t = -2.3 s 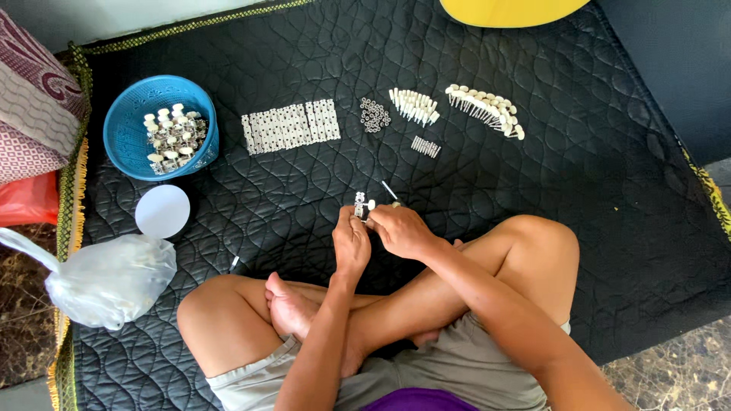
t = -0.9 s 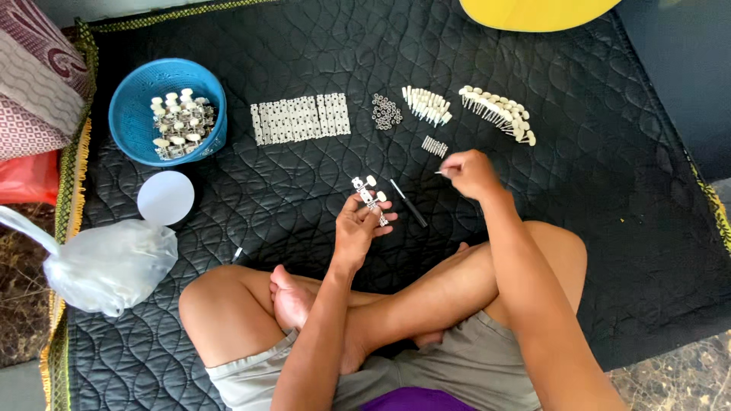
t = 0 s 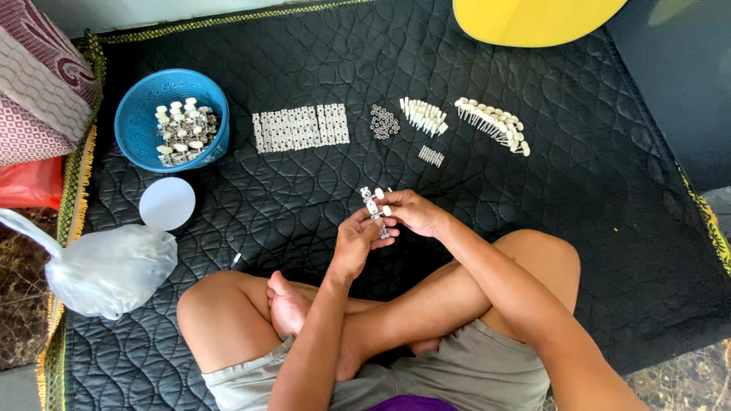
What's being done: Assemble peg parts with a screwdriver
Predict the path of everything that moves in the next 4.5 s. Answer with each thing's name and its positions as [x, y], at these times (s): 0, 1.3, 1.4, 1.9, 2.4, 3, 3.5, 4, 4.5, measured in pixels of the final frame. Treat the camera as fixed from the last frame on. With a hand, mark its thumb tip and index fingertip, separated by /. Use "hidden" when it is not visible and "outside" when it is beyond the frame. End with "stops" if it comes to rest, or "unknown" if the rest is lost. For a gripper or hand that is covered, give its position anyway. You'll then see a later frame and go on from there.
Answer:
metal tuner plate with white knobs: [373, 211] [363, 204] [362, 202] [367, 200] [367, 199] [366, 202] [363, 207] [358, 206] [357, 206]
black-handled screwdriver: [403, 210] [403, 210] [403, 210] [403, 210] hidden hidden [401, 204] [390, 191] [385, 206]
small metal gear: hidden [398, 141] [395, 147] [378, 185] [367, 203] [367, 205] hidden hidden hidden
left hand: [382, 218]/[382, 208] [368, 212]/[363, 201] [368, 211]/[363, 200] [372, 211]/[367, 198] [372, 211]/[365, 199] [371, 213]/[368, 201] [367, 215]/[366, 204] stops
right hand: [377, 212]/[369, 206] [396, 140]/[398, 138] [392, 148]/[394, 145] [378, 183]/[377, 179] [370, 202]/[367, 198] [371, 204]/[368, 198] [400, 200]/[408, 193] [393, 196]/[381, 181] [389, 210]/[377, 209]

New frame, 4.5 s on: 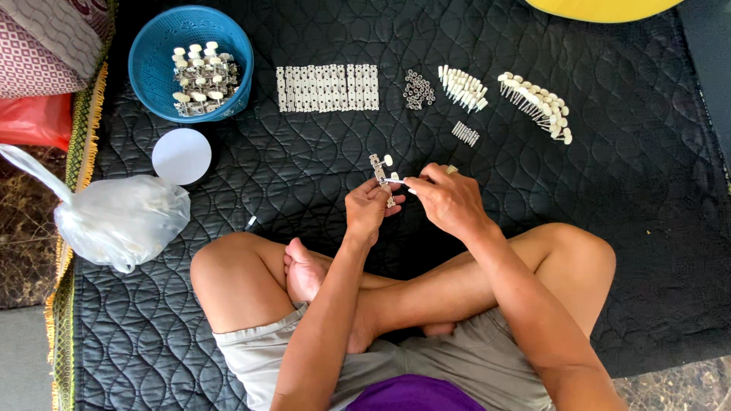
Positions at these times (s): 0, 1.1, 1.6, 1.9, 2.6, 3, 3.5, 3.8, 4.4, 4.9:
left hand: [388, 187]/[386, 179] [388, 189]/[381, 177] [384, 191]/[376, 176] [383, 192]/[374, 174] [381, 192]/[373, 171] [380, 191]/[368, 170] stops
right hand: [419, 187]/[407, 186] [418, 188]/[412, 192] [416, 190]/[409, 188] [415, 192]/[408, 190] [417, 204]/[416, 189] [422, 198]/[419, 188] [417, 193]/[414, 179] [411, 192]/[414, 178] [409, 192]/[414, 176] [417, 185]/[424, 189]

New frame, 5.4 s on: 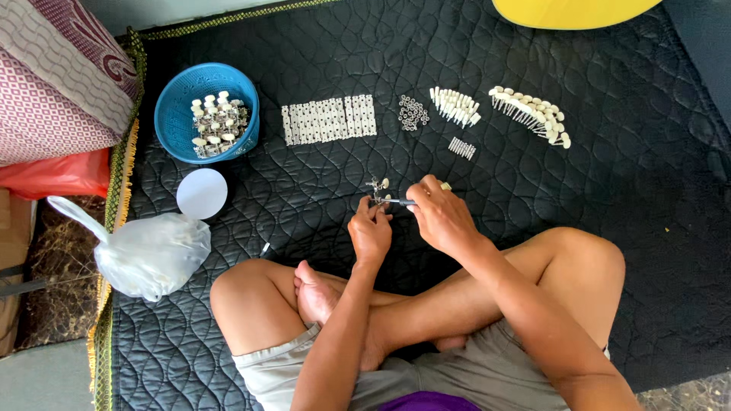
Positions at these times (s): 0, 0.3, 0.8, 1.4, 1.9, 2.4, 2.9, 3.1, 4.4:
metal tuner plate with white knobs: [376, 198] [376, 198] [374, 198] [380, 201] [376, 201] [385, 208] [385, 208] [384, 209] [395, 202]
black-handled screwdriver: [410, 202] [410, 202] [409, 205] [416, 210] [452, 188] stops
left hand: [380, 210]/[369, 196] [378, 208]/[367, 194] [378, 210]/[366, 195] [384, 213]/[375, 196] [381, 209]/[374, 197] [390, 204]/[390, 202] [393, 205]/[389, 201] [390, 206]/[388, 202] [402, 209]/[400, 193]
right hand: [415, 208]/[412, 201] [414, 209]/[415, 202] [405, 216]/[412, 199] [409, 212]/[420, 216] [450, 192]/[446, 189] [554, 130]/[547, 128] [537, 127]/[546, 125] [535, 125]/[542, 123] [513, 130]/[510, 123]

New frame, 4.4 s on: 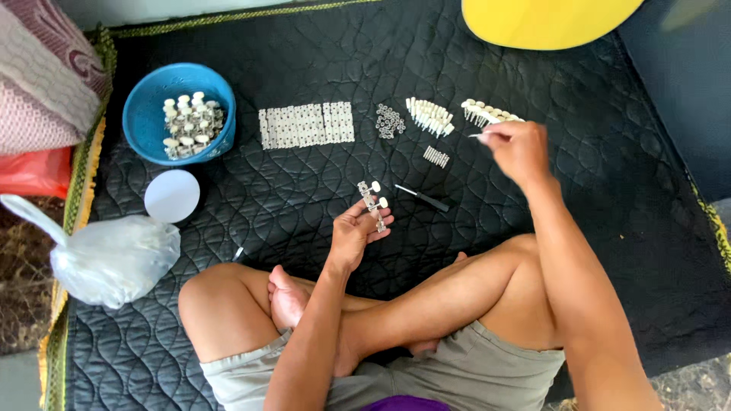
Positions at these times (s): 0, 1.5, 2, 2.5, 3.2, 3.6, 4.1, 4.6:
tuning peg with white knob: [480, 137] [386, 229] [389, 220] stops
right hand: [483, 138]/[481, 132] [394, 229]/[388, 226] [391, 218]/[391, 230] [387, 217]/[384, 218] [381, 217]/[379, 216] [385, 212]/[387, 222] [385, 215]/[382, 215] [384, 214]/[378, 211]

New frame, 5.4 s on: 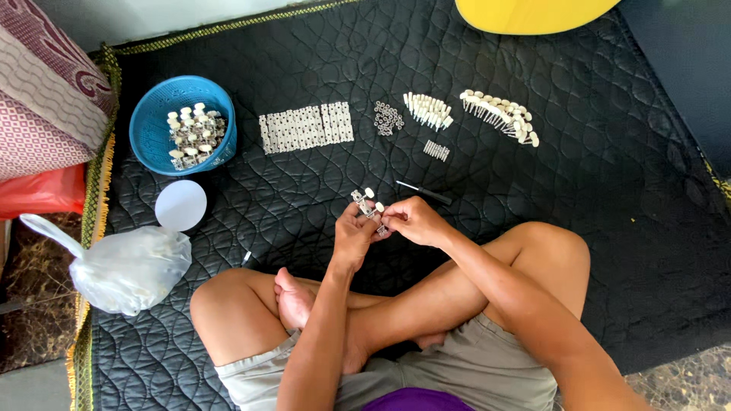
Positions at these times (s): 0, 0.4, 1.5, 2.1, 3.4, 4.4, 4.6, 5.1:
tuning peg with white knob: [385, 219] [384, 218] [382, 217] [381, 209] [381, 191] [364, 203] stops
small metal post: hidden hidden hidden [447, 158] hidden [381, 185] [374, 202] [376, 204]
right hand: [383, 221]/[380, 223] [389, 218]/[382, 218] [425, 160]/[423, 159] [445, 163]/[449, 151] [389, 190]/[388, 187] [387, 186]/[382, 181] [376, 205]/[372, 201] [371, 207]/[364, 204]

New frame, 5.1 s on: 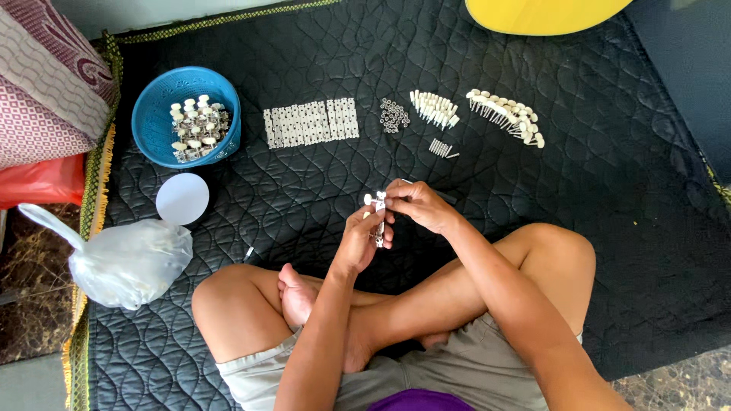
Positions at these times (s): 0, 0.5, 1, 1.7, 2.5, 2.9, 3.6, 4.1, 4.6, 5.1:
metal tuner plate with white knobs: [380, 218] [379, 210] [375, 204] [375, 202] [377, 205] stops
black-handled screwdriver: [434, 192] [434, 192] [434, 192] [434, 192] [434, 192] [434, 192] [434, 192] [424, 190] [408, 198] [404, 203]
small metal gear: hidden hidden [407, 129] [381, 202] [380, 202] [380, 203] [380, 202] hidden hidden hidden
right hand: [380, 204]/[373, 201] [415, 133]/[412, 130] [409, 128]/[410, 130] [384, 198]/[381, 198] [376, 200]/[377, 202] [376, 201]/[378, 203] [382, 201]/[383, 200] [426, 196]/[428, 188] [420, 201]/[406, 193] [410, 204]/[399, 200]

